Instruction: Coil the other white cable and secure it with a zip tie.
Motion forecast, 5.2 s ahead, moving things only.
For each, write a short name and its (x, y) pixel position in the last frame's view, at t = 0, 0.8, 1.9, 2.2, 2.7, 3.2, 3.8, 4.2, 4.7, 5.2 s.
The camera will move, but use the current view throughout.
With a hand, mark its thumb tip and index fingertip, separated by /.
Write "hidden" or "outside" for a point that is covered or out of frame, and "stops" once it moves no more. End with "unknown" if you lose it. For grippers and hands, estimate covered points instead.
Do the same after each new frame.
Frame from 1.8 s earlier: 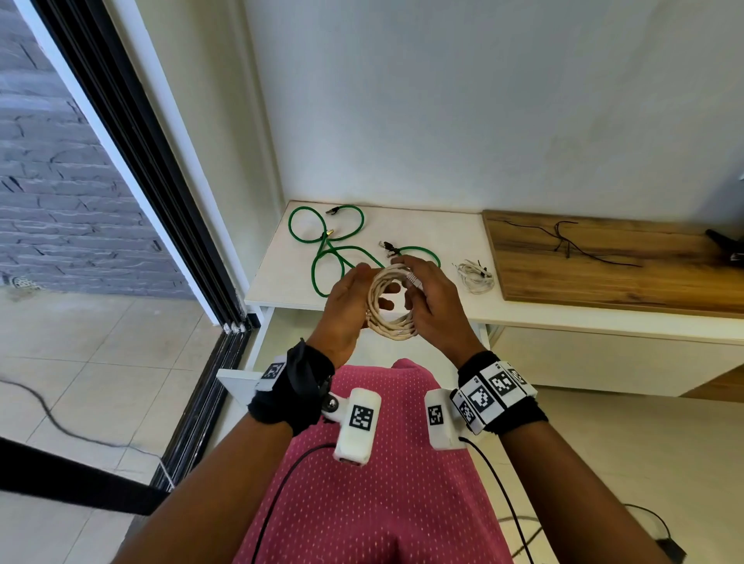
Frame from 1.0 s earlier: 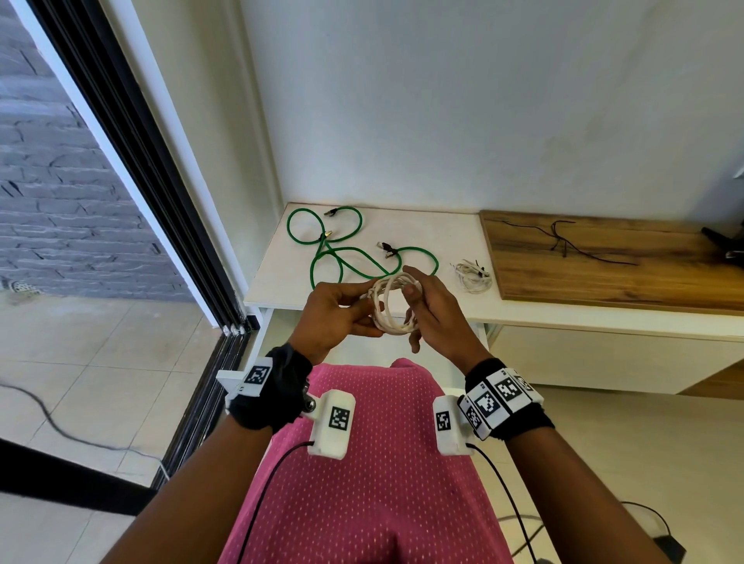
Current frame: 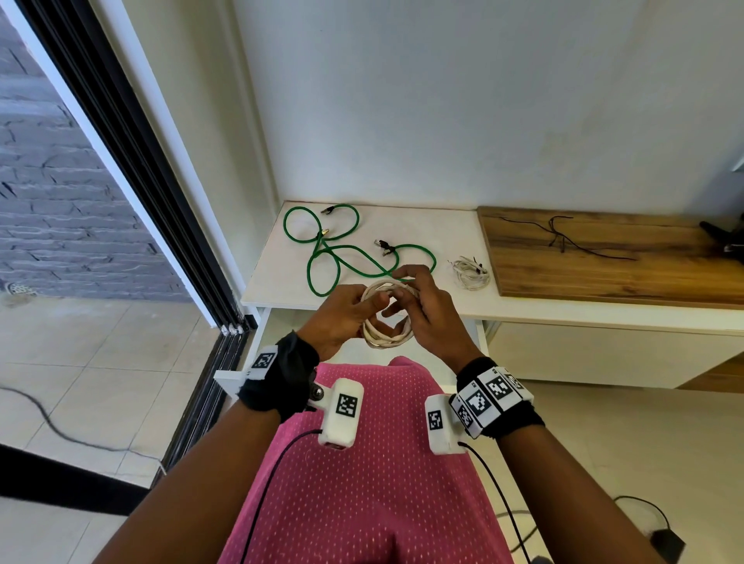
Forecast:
coiled white cable: (387, 314) (382, 315) (387, 312) (401, 312) (414, 309) (436, 295) (430, 249) (430, 250) (433, 251) (431, 257)
black zip tie: (594, 254) (594, 254) (594, 254) (594, 254) (594, 254) (594, 254) (594, 254) (590, 250) (554, 247) (553, 273)
bunch of bent black zip ties: (550, 230) (550, 230) (550, 230) (550, 230) (550, 230) (550, 230) (550, 230) (538, 224) (519, 234) (504, 253)
left hand: (388, 291)/(385, 309) (375, 271)/(365, 296) (370, 279)/(379, 288) (383, 281)/(399, 297) (405, 284)/(415, 302) (427, 274)/(432, 287) (415, 237)/(423, 244) (415, 237)/(424, 245) (419, 239)/(427, 246) (413, 246)/(424, 253)
right hand: (399, 288)/(394, 273) (388, 291)/(394, 289) (394, 295)/(379, 277) (412, 291)/(395, 279) (424, 287)/(414, 275) (442, 277)/(436, 270) (544, 254)/(571, 241) (535, 244)/(556, 235) (521, 254)/(528, 246) (518, 262)/(517, 259)

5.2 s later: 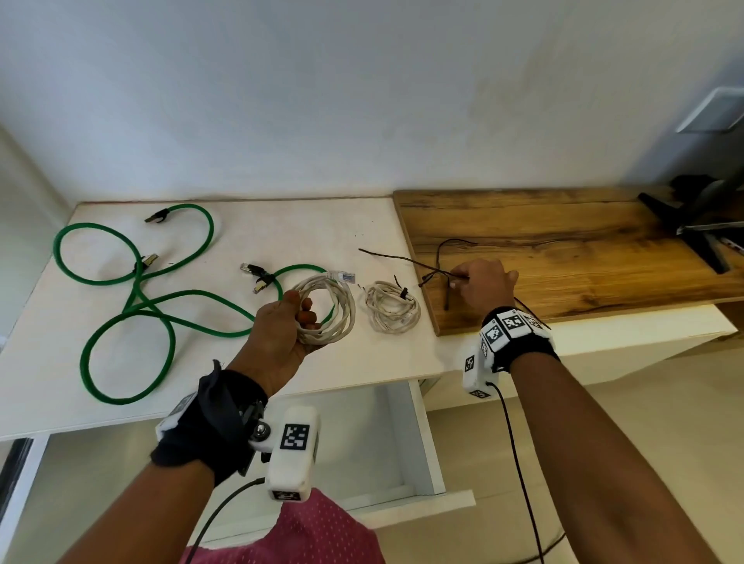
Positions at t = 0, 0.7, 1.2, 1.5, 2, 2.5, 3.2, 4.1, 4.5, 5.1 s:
coiled white cable: (324, 308) (319, 315) (296, 380) (260, 477) outside (132, 552) (99, 537) outside (174, 563) (197, 543)
black zip tie: (502, 291) (473, 264) (413, 421) outside outside outside outside outside outside outside
left hand: (293, 289)/(312, 304) (289, 292)/(308, 307) (254, 339)/(281, 377) (205, 421)/(246, 463) (149, 517)/outside (37, 506)/outside outside/(68, 541) (48, 559)/(122, 545) outside/(141, 527) (102, 547)/(172, 513)
right hand: (455, 279)/(454, 273) (461, 264)/(460, 268) (378, 379)/(386, 400) (300, 498)/(303, 545) outside outside outside outside outside outside

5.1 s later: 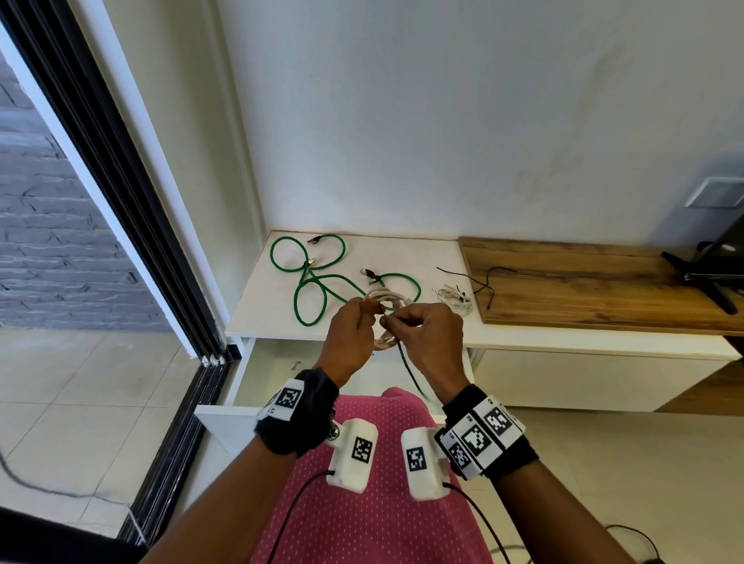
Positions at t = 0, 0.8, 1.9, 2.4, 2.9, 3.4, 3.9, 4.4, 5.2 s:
coiled white cable: (387, 316) (383, 326) (384, 337) (371, 327) (387, 359) (378, 338) (384, 326) (395, 318) (386, 324)
black zip tie: (401, 348) (389, 336) (417, 315) (413, 334) (412, 327) (393, 353) (383, 359) (380, 350) (422, 356)
left hand: (364, 305)/(378, 308) (368, 297)/(375, 305) (365, 307)/(366, 315) (349, 299)/(353, 307) (374, 324)/(377, 334) (360, 309)/(364, 318) (363, 300)/(370, 308) stops
right hand: (385, 315)/(386, 315) (382, 331)/(381, 321) (436, 306)/(435, 293) (447, 326)/(438, 317) (452, 291)/(449, 292) (430, 335)/(418, 344) (381, 322)/(386, 317) (381, 326)/(383, 325) (408, 334)/(409, 340)

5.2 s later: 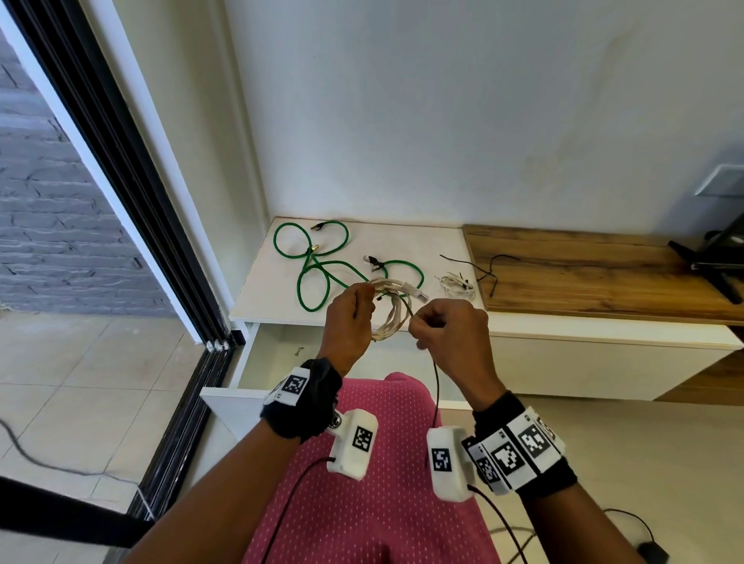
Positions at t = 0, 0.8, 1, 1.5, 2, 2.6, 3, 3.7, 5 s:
coiled white cable: (389, 308) (391, 307) (390, 307) (390, 311) (392, 305) (381, 316) (381, 320) (383, 332) (398, 343)
black zip tie: (424, 340) (403, 303) (400, 304) (403, 303) (387, 302) (410, 325) (412, 309) (406, 360) (412, 370)
left hand: (366, 285)/(377, 293) (367, 284)/(383, 290) (366, 285)/(386, 290) (364, 287)/(385, 296) (367, 287)/(386, 295) (363, 290)/(375, 290) (361, 294)/(372, 297) (376, 306)/(386, 304) (390, 310)/(403, 320)
right hand: (410, 317)/(411, 324) (397, 302)/(399, 300) (394, 305)/(397, 301) (404, 306)/(409, 303) (392, 305)/(392, 304) (418, 332)/(400, 318) (428, 312)/(421, 302) (411, 313)/(402, 307) (418, 300)/(412, 295)

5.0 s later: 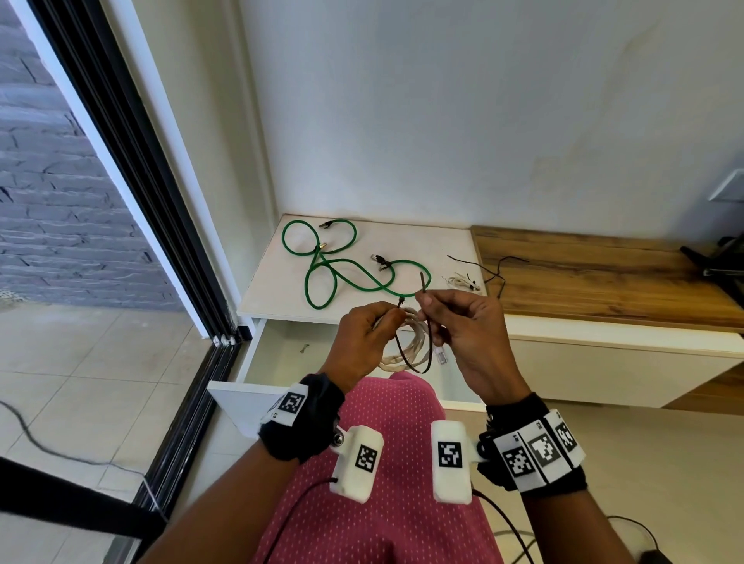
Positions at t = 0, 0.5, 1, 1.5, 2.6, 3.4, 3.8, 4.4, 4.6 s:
coiled white cable: (405, 342) (405, 349) (402, 349) (403, 343) (409, 341) (406, 340) (420, 361) (404, 339) (412, 342)
black zip tie: (418, 369) (421, 377) (417, 376) (420, 376) (415, 376) (421, 360) (444, 338) (445, 286) (451, 303)
left hand: (398, 308)/(410, 319) (399, 311)/(412, 327) (400, 311)/(408, 323) (401, 308)/(410, 314) (416, 318)/(420, 318) (424, 318)/(422, 319) (429, 340)/(438, 335) (406, 307)/(421, 300) (414, 302)/(433, 300)
right hand: (426, 299)/(420, 294) (415, 321)/(412, 331) (413, 319)/(409, 330) (420, 320)/(412, 325) (421, 313)/(419, 315) (425, 297)/(420, 299) (439, 292)/(437, 295) (468, 233)/(467, 236) (456, 247)/(457, 248)

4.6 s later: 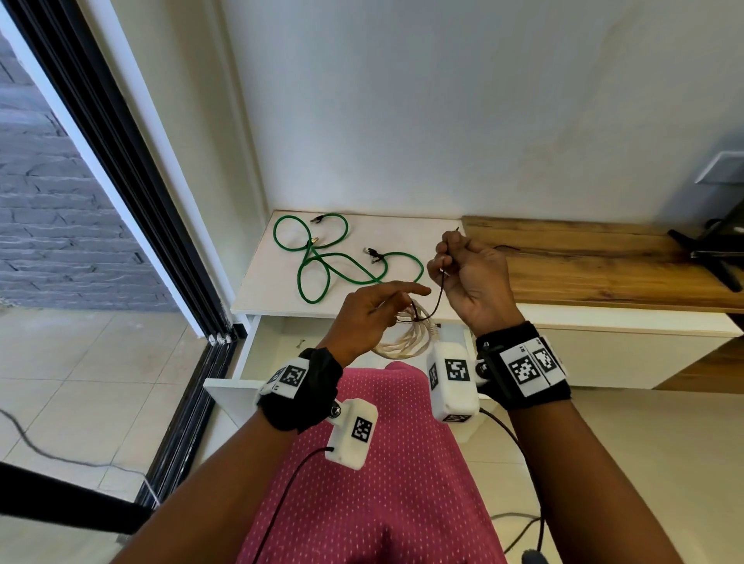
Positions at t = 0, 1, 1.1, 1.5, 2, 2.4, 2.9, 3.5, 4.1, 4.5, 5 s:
coiled white cable: (403, 331) (396, 343) (400, 350) (392, 344) (391, 347) (386, 351) (378, 333) (373, 329) (387, 315) (393, 318) (395, 330)
black zip tie: (441, 291) (439, 294) (439, 291) (418, 269) (438, 252) (438, 250) (426, 248) (407, 297) (357, 358) (356, 360) (422, 275)
left hand: (404, 292)/(423, 289) (416, 306)/(424, 307) (426, 314)/(434, 312) (408, 304)/(415, 304) (402, 305)/(417, 315) (399, 314)/(410, 322) (380, 304)/(388, 300) (381, 306)/(380, 298) (386, 294)/(391, 287) (392, 299)/(398, 284) (400, 312)/(403, 293)
right hand: (445, 236)/(445, 236) (458, 240)/(456, 241) (455, 235)/(452, 235) (434, 258)/(429, 261) (430, 260)/(426, 265) (429, 256)/(425, 259) (415, 262)/(408, 264) (396, 327)/(394, 325) (416, 279)/(390, 301) (407, 294)/(394, 299) (407, 297)/(410, 288)

